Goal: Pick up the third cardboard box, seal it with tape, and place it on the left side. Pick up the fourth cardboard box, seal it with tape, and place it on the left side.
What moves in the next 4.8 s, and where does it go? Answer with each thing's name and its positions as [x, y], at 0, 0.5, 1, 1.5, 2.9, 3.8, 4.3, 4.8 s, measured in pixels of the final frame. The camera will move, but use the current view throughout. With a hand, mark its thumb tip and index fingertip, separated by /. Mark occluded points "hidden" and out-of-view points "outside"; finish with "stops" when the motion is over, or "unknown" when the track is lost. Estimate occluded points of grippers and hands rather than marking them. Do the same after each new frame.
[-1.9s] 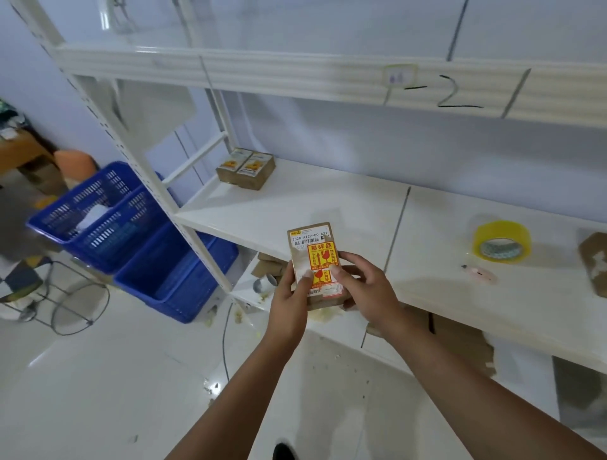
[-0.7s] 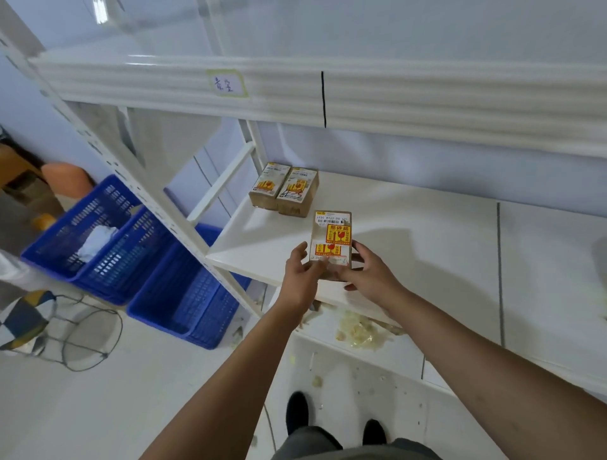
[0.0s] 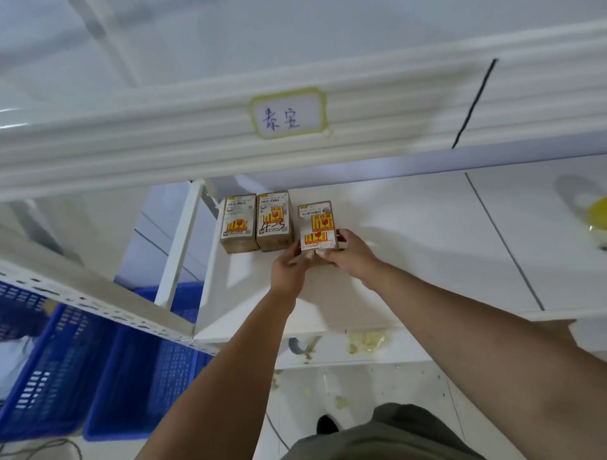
cardboard box with two yellow stickers: [318, 230] [312, 219] [306, 217] stops
left hand: [314, 255]/[308, 240] [304, 238]/[300, 245] [298, 236]/[299, 243] [419, 248]/[417, 244] outside outside outside outside
right hand: [316, 251]/[329, 235] [314, 236]/[324, 221] [310, 233]/[333, 218] [453, 265]/[447, 256] outside outside outside outside

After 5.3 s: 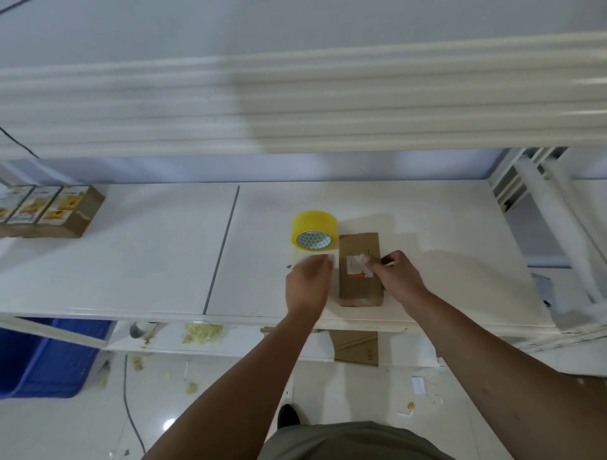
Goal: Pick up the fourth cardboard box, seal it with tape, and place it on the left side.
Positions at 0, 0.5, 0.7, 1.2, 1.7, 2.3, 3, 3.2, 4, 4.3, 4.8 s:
yellow tape roll: [315, 230] [313, 229] [310, 230] [303, 228] [311, 228] [319, 213] [356, 207] [379, 196] [362, 199] [390, 205] [419, 239]
left hand: [327, 258]/[330, 261] [283, 248]/[287, 233] [295, 252]/[296, 239] [287, 247]/[286, 245] [279, 239]/[281, 236] [310, 298]/[313, 274] [312, 297]/[315, 270] [312, 296]/[315, 267] [336, 222]/[356, 240] [344, 233]/[353, 238] [338, 240]/[335, 242]
right hand: [364, 253]/[380, 264] [318, 241]/[324, 203] [318, 236]/[321, 212] [317, 226]/[306, 210] [326, 231]/[317, 209] [314, 207]/[321, 198] [353, 198]/[367, 195] [377, 186]/[387, 179] [372, 211]/[370, 186] [405, 217]/[403, 193] [425, 208]/[440, 230]

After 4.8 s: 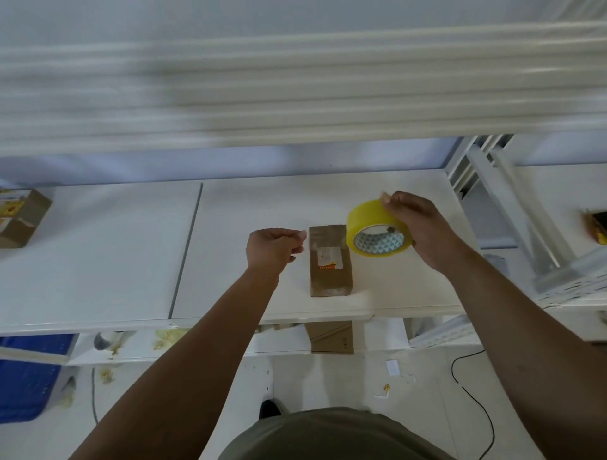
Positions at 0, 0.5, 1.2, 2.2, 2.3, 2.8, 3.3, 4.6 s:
cardboard box marked 2-2: [330, 260] [330, 260] [340, 257] [294, 227] [298, 229] [301, 233] [269, 230] [292, 242]
yellow tape roll: [378, 229] [390, 248] [380, 249] [372, 256] [366, 265] [345, 267] [321, 254] [327, 269]
left hand: [303, 234]/[300, 236] [297, 242]/[293, 246] [348, 250]/[312, 244] [277, 245]/[267, 217] [275, 246]/[271, 218] [280, 251]/[289, 231] [263, 236]/[257, 230] [244, 239]/[257, 239]
right hand: [381, 198]/[396, 219] [371, 226]/[391, 241] [363, 231]/[383, 243] [363, 234]/[372, 249] [362, 238]/[367, 255] [337, 237]/[347, 257] [330, 235]/[335, 254] [315, 244]/[329, 265]

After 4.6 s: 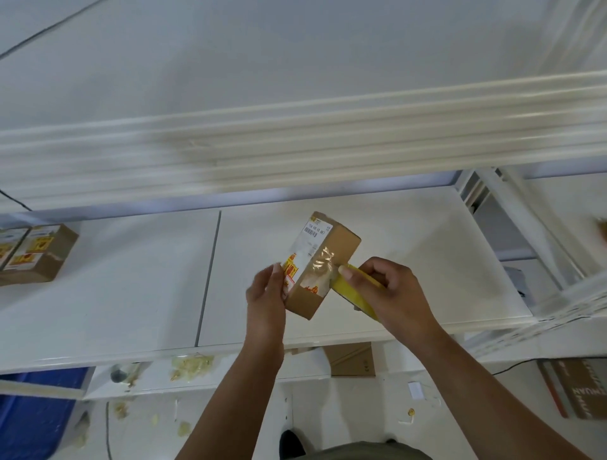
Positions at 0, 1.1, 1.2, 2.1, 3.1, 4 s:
cardboard box marked 2-2: [319, 265] [321, 248] [321, 249] [317, 266] stops
yellow tape roll: [358, 290] [377, 280] [376, 280] [400, 257] [358, 254] [358, 254]
small pink cutter: [282, 281] [282, 281] [282, 281] [282, 281] [292, 260] [349, 287]
left hand: [272, 264]/[283, 263] [298, 263]/[301, 261] [299, 264]/[304, 263] [311, 273]/[322, 284] [298, 265]/[295, 269] [336, 286]/[315, 253]
right hand: [343, 266]/[357, 286] [364, 247]/[375, 272] [364, 248]/[373, 271] [379, 244]/[384, 247] [327, 263]/[327, 266] [350, 294]/[349, 292]

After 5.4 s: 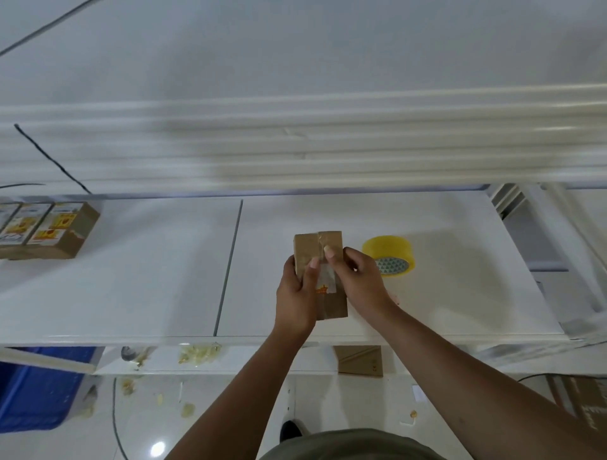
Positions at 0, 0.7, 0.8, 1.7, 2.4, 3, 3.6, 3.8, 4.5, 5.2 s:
cardboard box marked 2-2: [321, 274] [326, 278] [327, 278] [324, 269] [313, 275] [300, 274] [295, 270] [292, 273] [164, 313] [32, 313]
left hand: [314, 258]/[315, 253] [311, 256]/[320, 259] [307, 257]/[323, 259] [306, 257]/[303, 248] [290, 268]/[299, 259] [299, 274]/[303, 266] [274, 270]/[290, 262] [272, 272]/[284, 261] [152, 345]/[148, 319] [2, 332]/[24, 311]
right hand: [328, 248]/[332, 270] [334, 255]/[339, 276] [335, 255]/[350, 282] [337, 251]/[325, 261] [341, 257]/[324, 269] [329, 272]/[325, 276] [298, 291]/[324, 262] [298, 292]/[322, 263] [194, 330]/[197, 293] [55, 313]/[70, 297]

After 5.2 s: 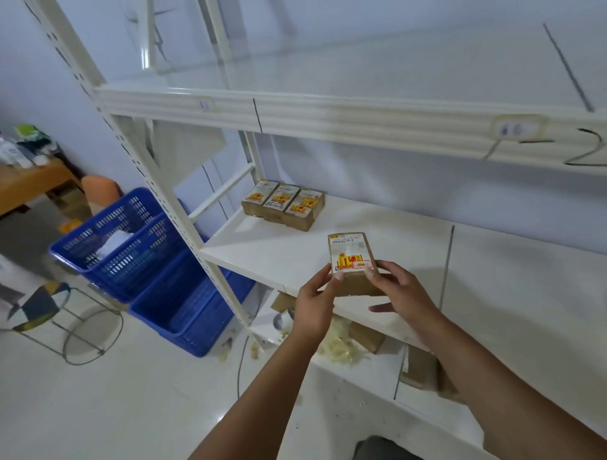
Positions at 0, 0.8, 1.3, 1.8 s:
cardboard box marked 2-2: [353, 263] [325, 227] [326, 218] [324, 214]
left hand: [339, 268]/[336, 259] [313, 229]/[313, 226] [315, 227]/[310, 238] [311, 220]/[310, 235]
right hand: [368, 268]/[366, 261] [331, 229]/[337, 230] [327, 228]/[336, 230] [326, 225]/[340, 223]

